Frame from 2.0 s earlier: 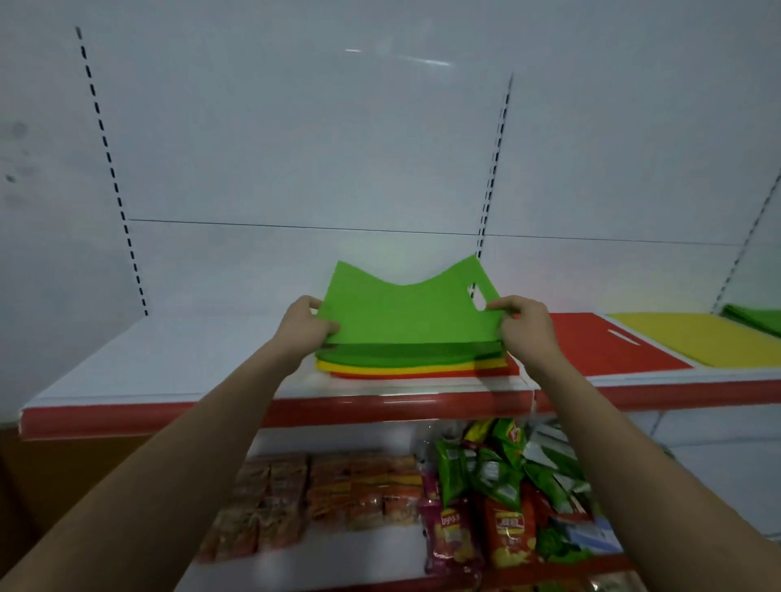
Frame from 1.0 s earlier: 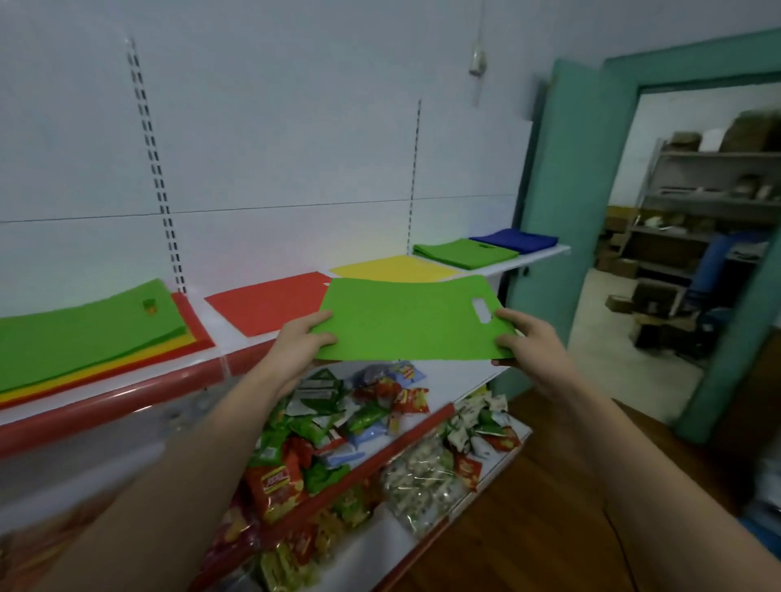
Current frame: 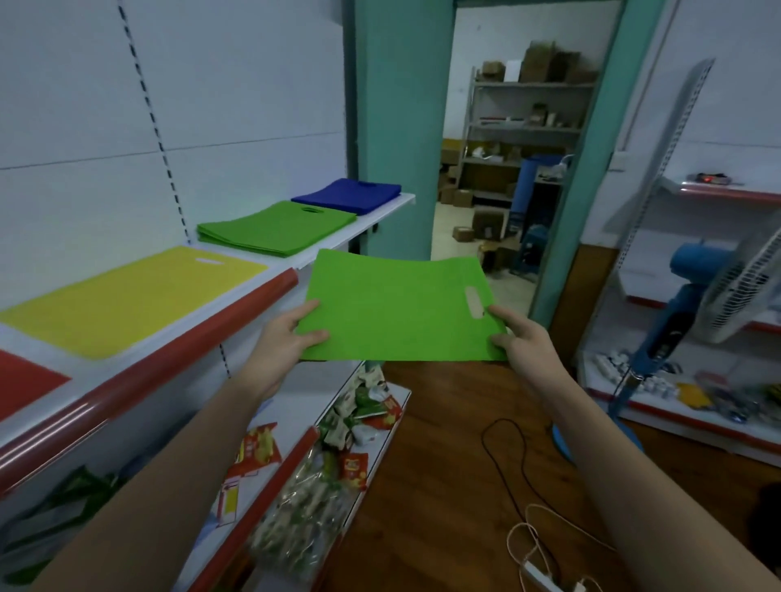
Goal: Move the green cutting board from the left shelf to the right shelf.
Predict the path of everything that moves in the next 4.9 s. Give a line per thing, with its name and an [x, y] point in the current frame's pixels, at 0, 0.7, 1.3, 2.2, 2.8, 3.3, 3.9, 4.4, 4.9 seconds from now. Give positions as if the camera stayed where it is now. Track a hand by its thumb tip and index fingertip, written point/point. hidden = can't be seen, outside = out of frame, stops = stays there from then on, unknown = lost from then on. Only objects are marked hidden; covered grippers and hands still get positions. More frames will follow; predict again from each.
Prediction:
green cutting board: [400, 310] [412, 226] [317, 219] [295, 224] [277, 235] stops
left hand: [326, 337]/[317, 301] [365, 254]/[349, 234] [288, 246]/[260, 231] [272, 236]/[247, 228] [313, 276]/[317, 294] [326, 471]/[328, 537] unknown
right hand: [496, 339]/[488, 308] [477, 239]/[468, 221] [375, 204]/[358, 198] [330, 196]/[324, 197] [318, 248]/[327, 259] [328, 421]/[332, 406] unknown

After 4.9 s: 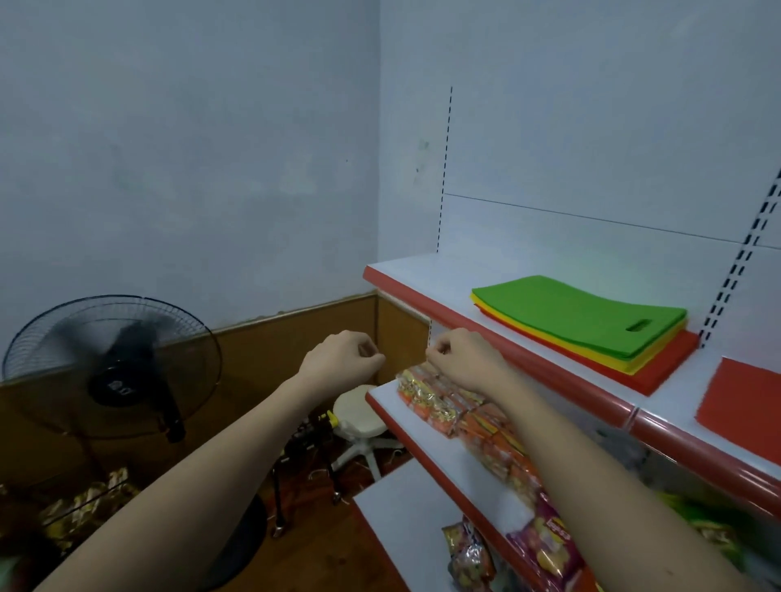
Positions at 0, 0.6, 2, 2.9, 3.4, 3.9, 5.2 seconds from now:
green cutting board: [574, 314] [574, 314] [566, 306] [675, 386] hidden hidden hidden
left hand: [385, 352]/[378, 353] [446, 289]/[448, 294] [505, 298]/[501, 294] [569, 331]/[609, 319] outside unknown
right hand: [432, 350]/[445, 368] [512, 287]/[508, 296] [650, 343]/[661, 325] outside unknown

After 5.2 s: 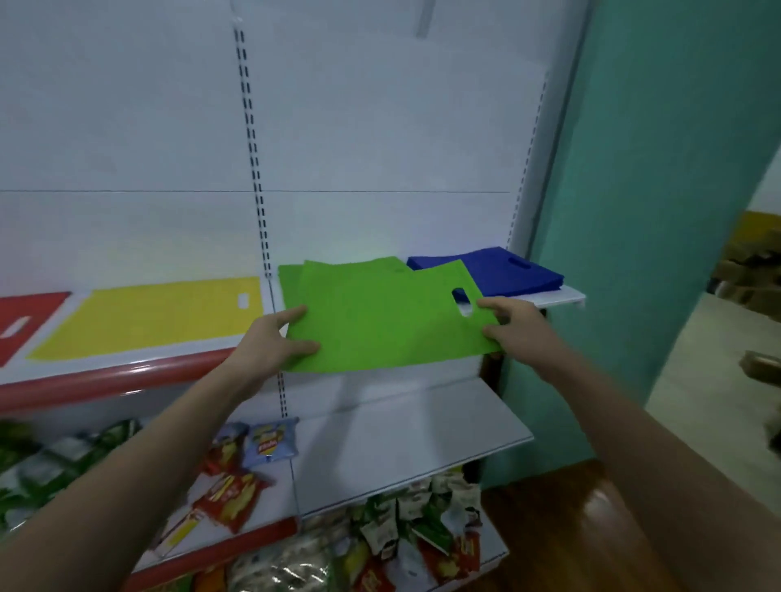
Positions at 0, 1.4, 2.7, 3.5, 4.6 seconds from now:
green cutting board: [390, 317] [346, 284] stops
left hand: [317, 350]/[305, 310] [212, 341]/[197, 361] unknown
right hand: [490, 331]/[479, 303] [254, 328]/[282, 338] unknown

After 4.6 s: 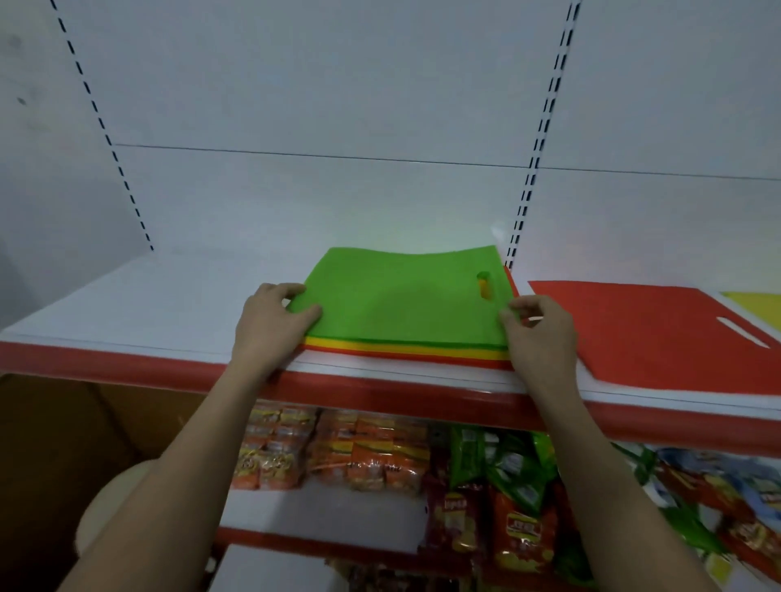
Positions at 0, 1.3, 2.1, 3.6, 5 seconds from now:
green cutting board: [405, 297] [462, 359] outside outside outside
left hand: [319, 307]/[303, 291] [334, 377]/[339, 310] outside outside outside
right hand: [506, 313]/[509, 306] [677, 426]/[631, 375] unknown

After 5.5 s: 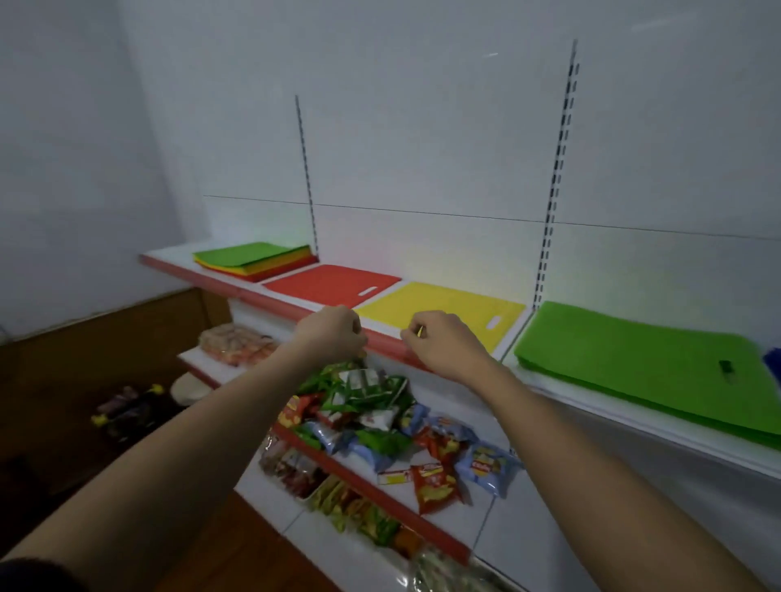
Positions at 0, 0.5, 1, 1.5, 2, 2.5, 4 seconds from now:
left hand: [364, 333]/[354, 342] [138, 337]/[128, 353] [43, 325]/[38, 333] [90, 295]/[88, 298] [115, 268]/[118, 272] [168, 243]/[178, 246] [217, 253]/[214, 253]
right hand: [403, 331]/[415, 348] [176, 330]/[198, 342] [65, 318]/[94, 330] [115, 284]/[128, 290] [146, 269]/[164, 276] [203, 251]/[228, 245] [258, 256]/[261, 257]

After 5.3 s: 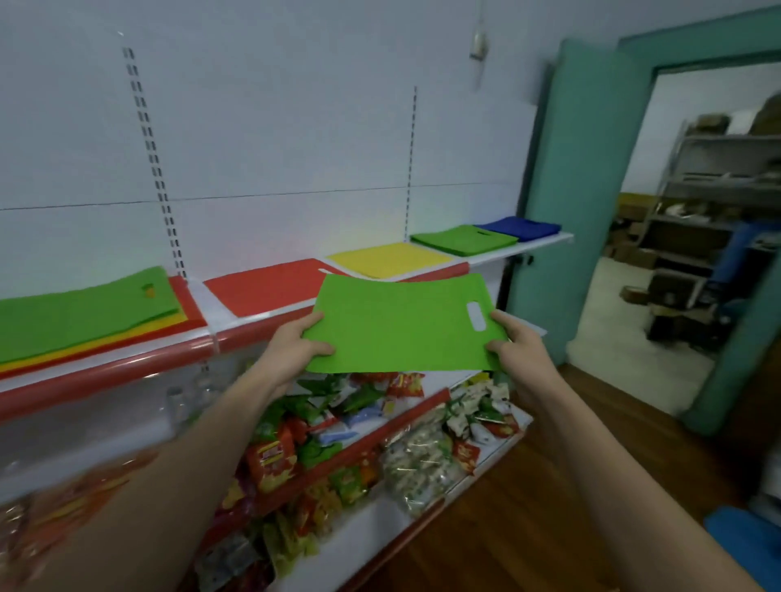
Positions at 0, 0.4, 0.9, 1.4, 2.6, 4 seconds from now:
green cutting board: [405, 325] [512, 321] [549, 297] [555, 269] [457, 248] hidden
left hand: [332, 354]/[323, 316] [455, 339]/[441, 307] [502, 304]/[493, 282] [518, 278]/[509, 259] [458, 250]/[436, 245] [515, 344]/[522, 362]
right hand: [492, 345]/[492, 312] [605, 344]/[606, 316] [620, 314]/[626, 297] [617, 277]/[620, 262] [503, 238]/[500, 234] [509, 318]/[519, 307]

